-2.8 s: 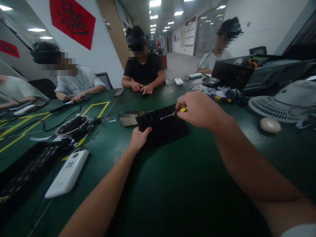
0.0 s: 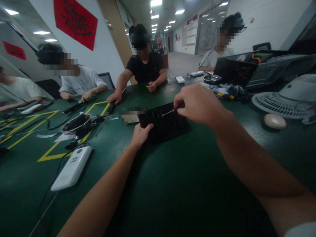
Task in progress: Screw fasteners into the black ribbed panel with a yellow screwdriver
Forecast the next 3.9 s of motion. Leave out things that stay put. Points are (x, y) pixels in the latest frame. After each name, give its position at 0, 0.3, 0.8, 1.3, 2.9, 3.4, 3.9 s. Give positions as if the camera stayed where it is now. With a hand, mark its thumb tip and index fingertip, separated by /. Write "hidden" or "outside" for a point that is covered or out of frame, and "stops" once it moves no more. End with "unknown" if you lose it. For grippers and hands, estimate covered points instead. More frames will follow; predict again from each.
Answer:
right hand: (181, 109)/(175, 109) (179, 107)/(175, 109) (183, 109)/(176, 109) (182, 109)/(178, 108) (178, 106)/(174, 107) (185, 105)/(178, 103) (187, 106)/(180, 106)

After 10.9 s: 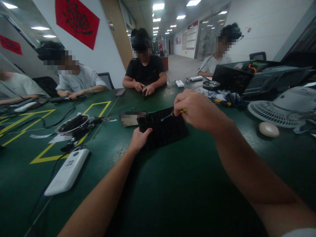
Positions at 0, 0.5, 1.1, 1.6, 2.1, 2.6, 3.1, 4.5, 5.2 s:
right hand: (182, 111)/(178, 119) (180, 111)/(176, 120) (180, 111)/(174, 117) (181, 114)/(177, 115) (179, 112)/(177, 116) (180, 112)/(175, 113) (180, 113)/(175, 113) (183, 114)/(177, 114) (182, 113)/(180, 115)

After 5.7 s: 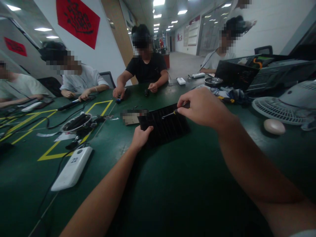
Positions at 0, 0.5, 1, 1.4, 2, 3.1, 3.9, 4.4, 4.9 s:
right hand: (179, 109)/(178, 110) (179, 108)/(178, 110) (179, 108)/(178, 110) (179, 109)/(178, 110) (183, 112)/(178, 110) (185, 111)/(180, 110) (186, 112)/(178, 113) (183, 112)/(177, 111) (180, 110)/(179, 110)

